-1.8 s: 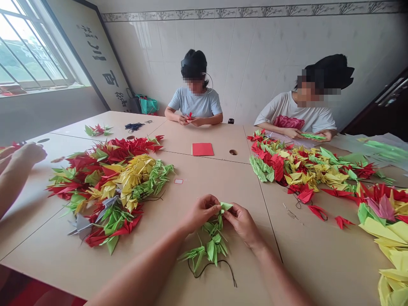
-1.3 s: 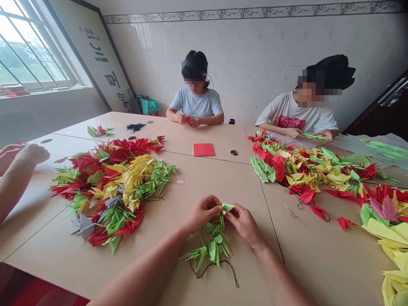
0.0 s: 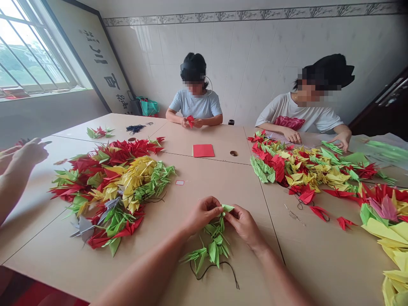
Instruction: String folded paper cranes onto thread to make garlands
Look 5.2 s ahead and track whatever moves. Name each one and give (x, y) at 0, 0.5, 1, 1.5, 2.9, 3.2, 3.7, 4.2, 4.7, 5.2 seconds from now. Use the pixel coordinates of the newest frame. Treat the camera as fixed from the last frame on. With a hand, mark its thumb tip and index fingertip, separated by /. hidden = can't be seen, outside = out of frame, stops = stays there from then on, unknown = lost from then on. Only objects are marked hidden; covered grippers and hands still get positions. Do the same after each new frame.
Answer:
left hand: (225, 208)/(221, 209) (225, 208)/(221, 210) (227, 212)/(222, 211) (225, 208)/(221, 211) (227, 215)/(224, 209) (226, 216)/(223, 208) (225, 211)/(221, 211) stops
right hand: (223, 212)/(222, 213) (223, 212)/(221, 212) (224, 212)/(223, 215) (225, 210)/(225, 215) (226, 210)/(223, 210) (228, 209)/(223, 209) (226, 212)/(224, 214) (228, 208)/(225, 212) (227, 210)/(226, 217) (230, 207)/(229, 213)

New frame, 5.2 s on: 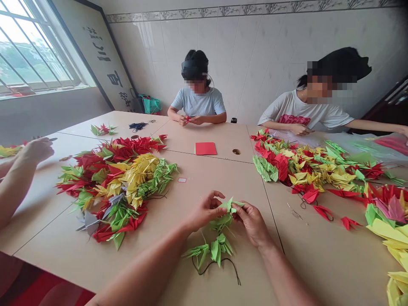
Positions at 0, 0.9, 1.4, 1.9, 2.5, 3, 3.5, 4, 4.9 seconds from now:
left hand: (228, 208)/(225, 199) (227, 213)/(225, 193) (223, 204)/(219, 188) (222, 202)/(222, 200) (223, 202)/(221, 203) (225, 207)/(223, 206) (226, 210)/(222, 207) (229, 211)/(223, 208) (227, 210)/(220, 207)
right hand: (233, 204)/(231, 210) (230, 205)/(230, 195) (232, 204)/(235, 189) (226, 208)/(226, 209) (225, 211)/(222, 207) (228, 209)/(225, 208) (226, 209)/(224, 208) (227, 209)/(223, 210) (226, 208)/(227, 214)

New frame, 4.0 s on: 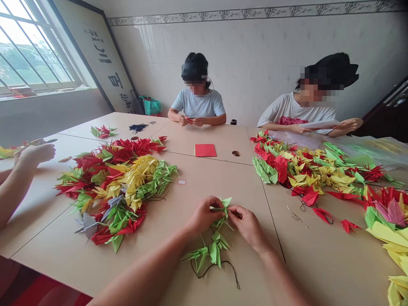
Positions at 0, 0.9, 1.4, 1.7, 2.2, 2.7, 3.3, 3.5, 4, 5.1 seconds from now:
left hand: (228, 214)/(223, 210) (226, 213)/(219, 209) (225, 209)/(218, 208) (225, 205)/(218, 206) (223, 203)/(218, 203) (222, 202)/(219, 202) (224, 207)/(219, 197) (223, 208)/(222, 205) (219, 209)/(223, 206) (227, 217)/(222, 215)
right hand: (226, 211)/(222, 212) (225, 211)/(226, 216) (226, 209)/(225, 213) (227, 210)/(224, 211) (224, 213)/(222, 207) (228, 208)/(228, 218) (231, 206)/(228, 210) (230, 206)/(228, 210) (227, 209)/(226, 212) (226, 212)/(227, 217)

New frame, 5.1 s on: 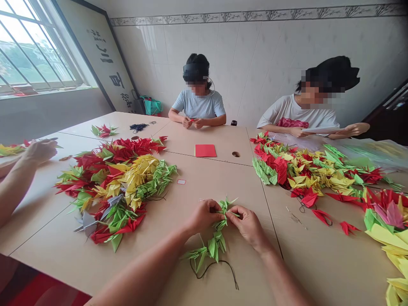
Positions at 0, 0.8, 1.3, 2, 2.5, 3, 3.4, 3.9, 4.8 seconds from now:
left hand: (226, 217)/(221, 215) (222, 210)/(224, 210) (228, 213)/(222, 212) (229, 213)/(225, 212) (229, 213)/(227, 213) (229, 212)/(223, 213) (228, 209)/(223, 211) stops

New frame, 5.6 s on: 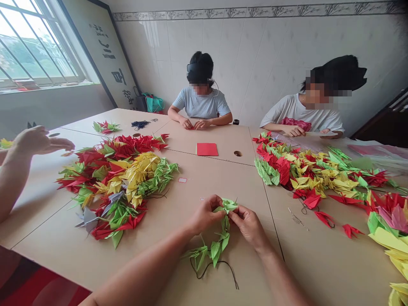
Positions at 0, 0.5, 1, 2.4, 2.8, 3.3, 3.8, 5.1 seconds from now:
right hand: (227, 211)/(227, 215) (226, 213)/(224, 212) (228, 211)/(229, 218) (237, 203)/(234, 204) (228, 211)/(230, 193) (230, 209)/(234, 194) (231, 207)/(234, 206) (228, 210)/(227, 210)

